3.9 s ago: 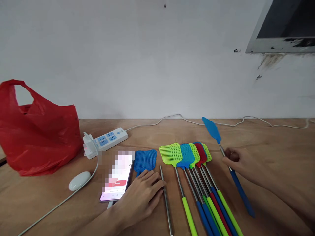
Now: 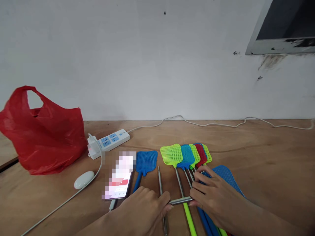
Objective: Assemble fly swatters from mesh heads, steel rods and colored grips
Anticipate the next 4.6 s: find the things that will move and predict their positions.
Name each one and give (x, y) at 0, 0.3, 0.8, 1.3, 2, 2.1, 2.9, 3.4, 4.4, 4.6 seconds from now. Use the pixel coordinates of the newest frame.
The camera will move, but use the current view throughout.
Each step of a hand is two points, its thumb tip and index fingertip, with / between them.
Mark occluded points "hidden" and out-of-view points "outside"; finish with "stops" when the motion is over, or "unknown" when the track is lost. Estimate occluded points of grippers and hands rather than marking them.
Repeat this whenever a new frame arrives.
blue mesh swatter head: (226, 177) (230, 176) (235, 177) (239, 176) (230, 175) (229, 174) (226, 175) (226, 174) (224, 172) (224, 170)
steel rod: (180, 201) (180, 201) (182, 202) (184, 205) (178, 200) (178, 199) (181, 195) (181, 194) (179, 196) (178, 197)
blue grip: hidden hidden hidden hidden (143, 207) (144, 207) (161, 200) (160, 200) (166, 202) (166, 203)
left hand: (172, 205)/(162, 212) (167, 207)/(158, 218) (164, 207)/(155, 219) (162, 212)/(155, 222) (151, 210)/(144, 217) (152, 208)/(146, 217) (165, 204)/(160, 208) (167, 202)/(162, 205) (169, 203)/(163, 215) (166, 197)/(158, 220)
right hand: (187, 197)/(194, 201) (192, 196)/(201, 205) (202, 196)/(209, 208) (208, 196)/(215, 210) (208, 194)/(202, 201) (209, 193)/(201, 200) (203, 191)/(198, 198) (200, 190)/(197, 197) (194, 190)/(190, 199) (195, 187)/(191, 197)

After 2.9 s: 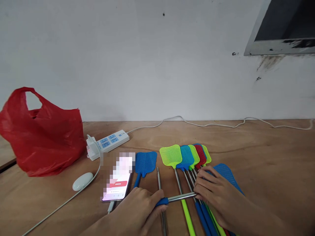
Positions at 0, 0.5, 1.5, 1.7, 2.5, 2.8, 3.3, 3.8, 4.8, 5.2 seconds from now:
blue mesh swatter head: (225, 176) (225, 175) (223, 173) (223, 171) (227, 165) (224, 166) (210, 152) (186, 143) (166, 186) (165, 176)
steel rod: (181, 197) (180, 195) (178, 198) (177, 198) (182, 192) (180, 197) (197, 207) (211, 195) (209, 192) (218, 182)
blue grip: (160, 202) (160, 202) (164, 203) (165, 204) (143, 182) (140, 201) (137, 198) stops
left hand: (164, 205)/(159, 210) (166, 203)/(161, 207) (168, 205)/(162, 217) (165, 199)/(158, 222) (144, 177)/(145, 165) (144, 178)/(144, 168) (139, 179)/(143, 171) (141, 179)/(145, 176) (149, 178)/(154, 178) (160, 174)/(158, 167)
right hand: (202, 192)/(197, 199) (199, 191)/(196, 199) (194, 191)/(190, 201) (194, 188)/(190, 198) (202, 181)/(198, 188) (197, 186)/(195, 189) (206, 185)/(193, 187) (201, 183)/(203, 183) (187, 188)/(200, 204) (197, 178)/(189, 178)

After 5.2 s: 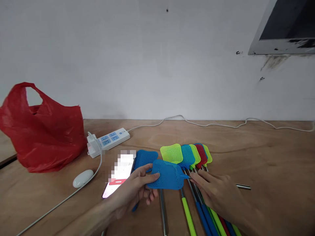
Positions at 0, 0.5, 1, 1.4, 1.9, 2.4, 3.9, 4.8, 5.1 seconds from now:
blue mesh swatter head: (166, 175) (149, 153) (169, 172) (163, 158) (147, 160) stops
steel rod: (219, 182) (212, 187) (210, 187) (213, 190) (218, 191) (219, 194) (193, 196) (172, 202) (172, 202)
left hand: (161, 172)/(158, 166) (146, 155)/(144, 151) (157, 162)/(157, 159) (156, 163)/(157, 161) (139, 156)/(143, 153) (143, 155)/(144, 154) (157, 183)/(157, 187) (158, 187)/(158, 189) (157, 187)/(156, 189)
right hand: (198, 178)/(189, 178) (194, 179)/(204, 194) (189, 173)/(181, 174) (192, 172)/(184, 170) (200, 158)/(200, 173) (202, 156)/(202, 177) (185, 178)/(185, 170) (183, 187)/(179, 186) (184, 189)/(183, 194)

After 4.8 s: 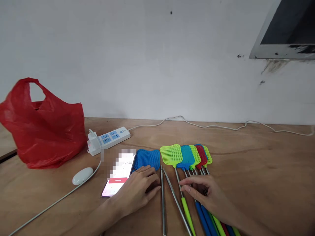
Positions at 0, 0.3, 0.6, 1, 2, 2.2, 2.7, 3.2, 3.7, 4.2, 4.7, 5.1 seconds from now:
steel rod: (176, 200) (176, 200) (176, 200) (172, 199) (167, 199) stops
lime green mesh swatter head: (171, 155) (171, 155) (171, 155) (171, 155) (172, 154) (172, 154) (168, 144) (195, 130) (208, 139) (230, 150) (220, 161) (215, 159)
steel rod: (179, 182) (179, 182) (179, 182) (179, 182) (182, 182) (182, 183) (183, 170) (196, 161) (197, 166) (195, 173) (186, 173) (185, 183)
lime green grip: (188, 217) (188, 217) (188, 217) (188, 217) (194, 222) (195, 222) (208, 213) (196, 199) (186, 203) (170, 194) (161, 183) (160, 188)
left hand: (158, 186)/(158, 188) (157, 186)/(156, 188) (160, 188)/(161, 187) (164, 194)/(174, 188) (163, 194)/(173, 185) (163, 194)/(173, 185) (162, 194)/(173, 186) (163, 193)/(172, 186) (164, 192)/(171, 188) (174, 201)/(169, 206) (164, 184)/(159, 192) (162, 190)/(157, 194)
right hand: (183, 187)/(179, 186) (185, 188)/(183, 194) (187, 192)/(182, 194) (184, 197)/(190, 201) (187, 195)/(192, 200) (185, 193)/(193, 200) (188, 178)/(194, 189) (195, 168)/(190, 170) (197, 168)/(191, 165) (195, 173)/(188, 172) (202, 186)/(194, 185) (196, 182)/(200, 181)

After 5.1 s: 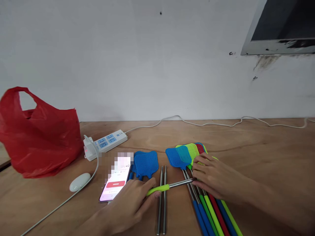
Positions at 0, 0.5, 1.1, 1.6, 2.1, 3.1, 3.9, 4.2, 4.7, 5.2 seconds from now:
lime green mesh swatter head: (209, 158) (220, 175) (226, 185) (230, 185) (235, 180) (241, 192) (228, 191) (229, 181) (211, 178) (211, 162)
steel rod: (181, 183) (174, 190) (177, 199) (179, 200) (175, 197) (178, 199) (173, 193) (175, 187) (171, 182) (173, 174)
lime green grip: (157, 190) hidden hidden hidden hidden (149, 200) (138, 197) (144, 194) (151, 186) (152, 184)
left hand: (158, 192)/(155, 195) (162, 194)/(157, 198) (165, 203)/(158, 209) (169, 205)/(163, 208) (157, 203)/(149, 212) (152, 207)/(154, 205) (144, 200)/(134, 210) (150, 196)/(143, 203) (156, 189)/(148, 196) (161, 185)/(153, 196)
right hand: (192, 182)/(196, 180) (187, 191)/(190, 194) (190, 197)/(195, 207) (192, 197)/(198, 207) (198, 192)/(203, 202) (202, 201)/(211, 207) (219, 167)/(212, 169) (215, 167)/(212, 163) (201, 162)/(199, 160) (193, 177)/(189, 178)

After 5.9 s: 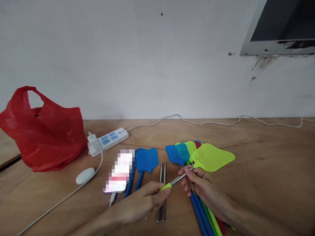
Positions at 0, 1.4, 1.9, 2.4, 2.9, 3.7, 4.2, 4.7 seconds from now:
lime green mesh swatter head: (212, 157) (190, 140) (180, 144) (167, 161) (166, 170) (161, 177) (165, 158) (150, 157)
steel rod: (181, 176) (208, 193) (210, 188) (213, 197) (214, 203) (209, 193) (208, 188) (209, 188)
lime green grip: (164, 188) (139, 170) hidden hidden hidden hidden hidden (132, 190)
left hand: (174, 187)/(163, 202) (142, 174)/(137, 178) (145, 169)/(140, 175) (153, 164)/(155, 147) (152, 164)/(153, 170) (156, 161)/(159, 165) (158, 165)/(159, 160) (147, 156)/(146, 160)
right hand: (185, 167)/(180, 175) (192, 155)/(196, 170) (190, 157)/(192, 170) (185, 172)/(194, 186) (181, 183)/(194, 198) (186, 180)/(176, 182) (188, 172)/(178, 165) (190, 163)/(181, 162)

